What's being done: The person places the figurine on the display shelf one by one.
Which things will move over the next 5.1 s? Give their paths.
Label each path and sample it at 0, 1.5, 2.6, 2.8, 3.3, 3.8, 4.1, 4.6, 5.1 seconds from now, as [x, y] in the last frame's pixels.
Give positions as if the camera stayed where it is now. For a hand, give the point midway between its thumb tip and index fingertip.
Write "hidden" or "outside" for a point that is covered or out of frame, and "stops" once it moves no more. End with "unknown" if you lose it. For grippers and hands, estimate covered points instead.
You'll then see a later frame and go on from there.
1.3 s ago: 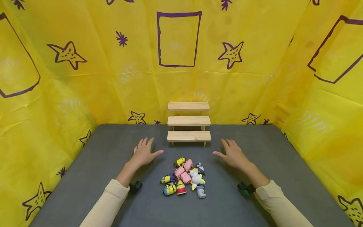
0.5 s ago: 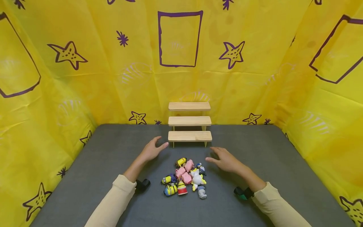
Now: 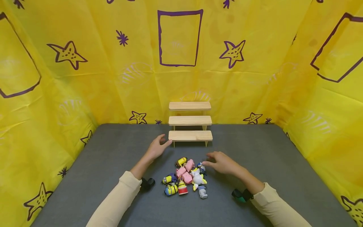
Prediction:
dark-haired blue and white figurine: [201, 168] [201, 164] [200, 152] [202, 148] [199, 135] [190, 132] [184, 131] [179, 133] [175, 132]
right hand: [203, 160] [200, 169] [200, 155] [201, 150] [198, 137] [189, 132] [183, 131] [177, 133] [173, 130]

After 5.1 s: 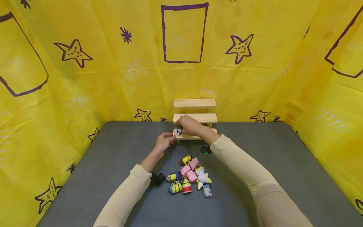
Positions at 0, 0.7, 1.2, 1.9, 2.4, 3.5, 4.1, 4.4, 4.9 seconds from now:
white and yellow long-eared figurine: [202, 177] [202, 177] [202, 177] [202, 177] [201, 176] [199, 174] [201, 172] [203, 164] [203, 147]
right hand: [178, 129] [179, 127] [185, 132] [198, 170] [204, 183] [201, 179] [202, 172] [204, 161] [206, 142]

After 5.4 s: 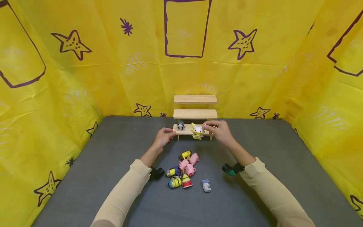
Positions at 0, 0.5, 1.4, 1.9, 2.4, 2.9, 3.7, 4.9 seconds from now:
white and yellow long-eared figurine: [197, 131] [193, 124] stops
blue and gray figurine: [206, 185] [206, 185] [206, 185] [206, 185] [206, 185] [206, 185] [206, 184] [208, 161]
right hand: [201, 126] [196, 119] [196, 118] [206, 122] [206, 152] [204, 179] [204, 189] [203, 165]

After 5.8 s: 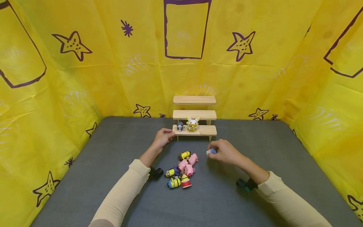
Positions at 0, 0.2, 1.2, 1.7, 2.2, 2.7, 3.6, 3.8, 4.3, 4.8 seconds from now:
blue and gray figurine: [211, 152] [212, 143] [204, 125] stops
right hand: [207, 154] [208, 145] [201, 127] [201, 129] [205, 127] [200, 141] [192, 162] [191, 162] stops

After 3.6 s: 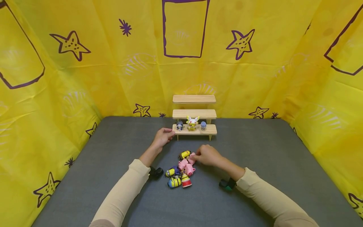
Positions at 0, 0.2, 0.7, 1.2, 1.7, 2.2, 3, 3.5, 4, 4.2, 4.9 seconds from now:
pink pig figurine: [192, 158] [192, 158] [193, 158] [192, 159] [193, 159] [192, 161] [200, 148] [209, 134] [213, 127] stops
right hand: [192, 161] [191, 161] [189, 160] [188, 161] [189, 160] [189, 162] [196, 149] [206, 135] [209, 129] stops

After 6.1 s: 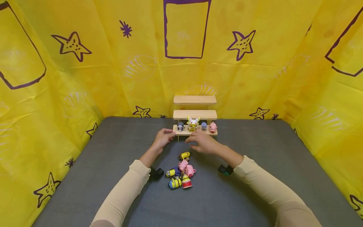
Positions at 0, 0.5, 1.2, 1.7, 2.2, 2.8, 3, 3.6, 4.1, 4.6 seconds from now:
yellow and brown minion figurine: [185, 156] [185, 155] [186, 156] [184, 155] [184, 151] [186, 140] [188, 134] [187, 117] [180, 112] [179, 110]
right hand: [186, 146] [182, 157] [184, 160] [182, 158] [182, 154] [185, 141] [186, 136] [185, 117] [178, 111] [178, 109]

